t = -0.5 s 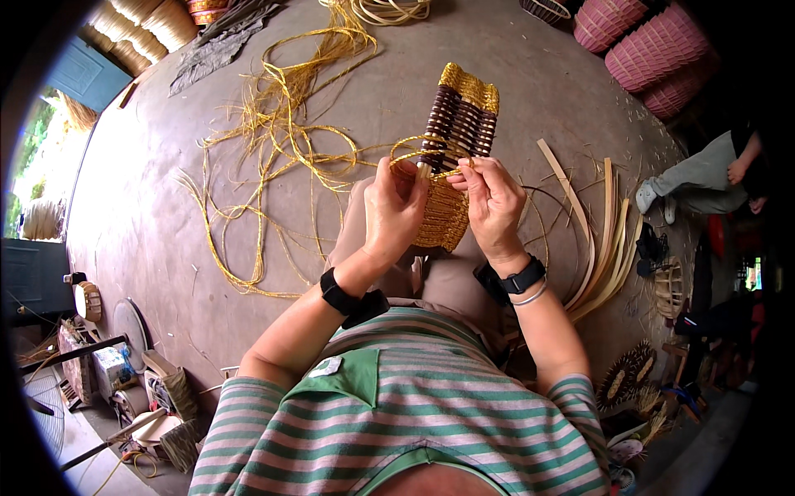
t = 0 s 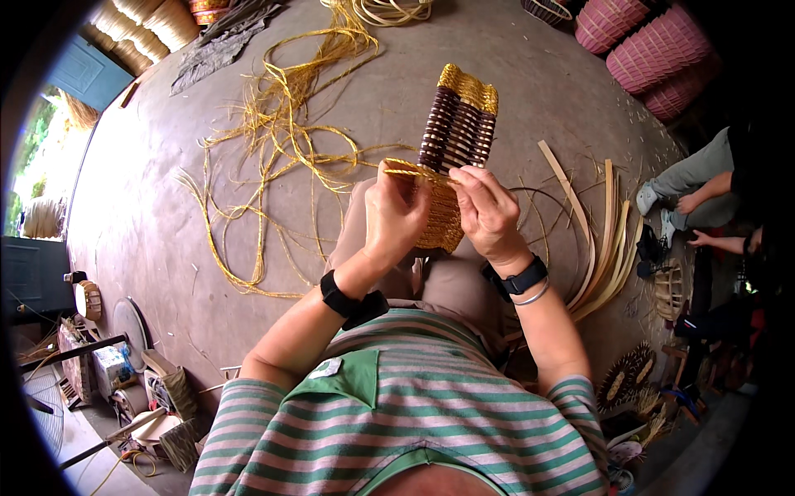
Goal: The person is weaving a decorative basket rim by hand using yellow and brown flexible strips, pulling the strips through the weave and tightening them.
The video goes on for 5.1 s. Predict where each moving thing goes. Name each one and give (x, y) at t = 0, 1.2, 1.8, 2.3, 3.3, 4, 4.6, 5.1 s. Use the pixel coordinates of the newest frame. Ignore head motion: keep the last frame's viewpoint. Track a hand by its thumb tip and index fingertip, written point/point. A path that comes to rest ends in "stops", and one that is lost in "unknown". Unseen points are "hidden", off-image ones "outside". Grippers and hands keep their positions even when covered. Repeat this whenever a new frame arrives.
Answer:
yellow weaving strands: (414, 170) (385, 174) (383, 183) hidden hidden hidden (452, 206) (515, 204)
left hand: (429, 184)/(413, 171) (422, 174)/(407, 189) (422, 185)/(400, 186) (408, 176)/(399, 177) (398, 183)/(413, 188) (406, 182)/(417, 185) (421, 193)/(414, 176) (414, 174)/(414, 168)
right hand: (459, 185)/(456, 171) (461, 178)/(451, 158) (440, 182)/(426, 175) (469, 173)/(468, 170) (427, 192)/(411, 183) (455, 180)/(452, 171) (403, 176)/(401, 168) (480, 183)/(460, 194)

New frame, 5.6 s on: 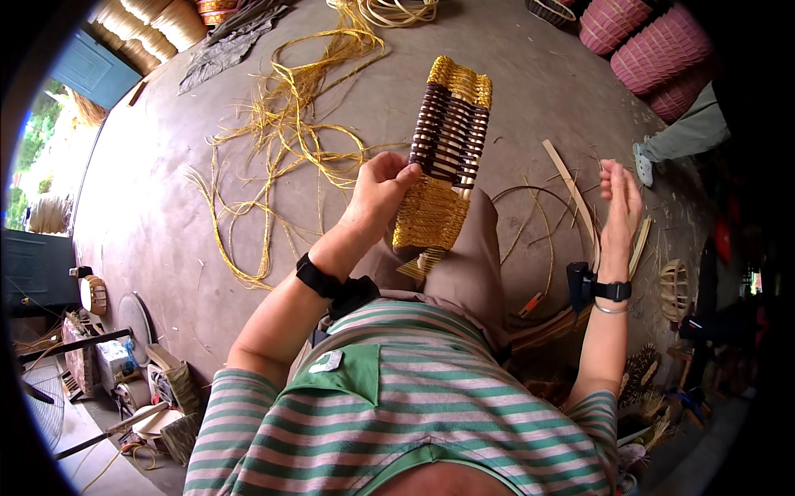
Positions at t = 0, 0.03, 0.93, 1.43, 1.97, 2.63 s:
yellow weaving strands: (425, 262) (411, 261) (480, 198) (456, 144) (416, 162) (400, 162)
left hand: (419, 165)/(418, 168) (419, 164)/(418, 168) (419, 163)/(417, 165) (403, 171)/(400, 167) (411, 162)/(399, 172) (418, 166)/(398, 178)
right hand: (609, 167)/(593, 164) (610, 168)/(596, 163) (501, 209)/(497, 223) (491, 172)/(487, 181) (446, 176)/(444, 169) (436, 205)/(429, 190)

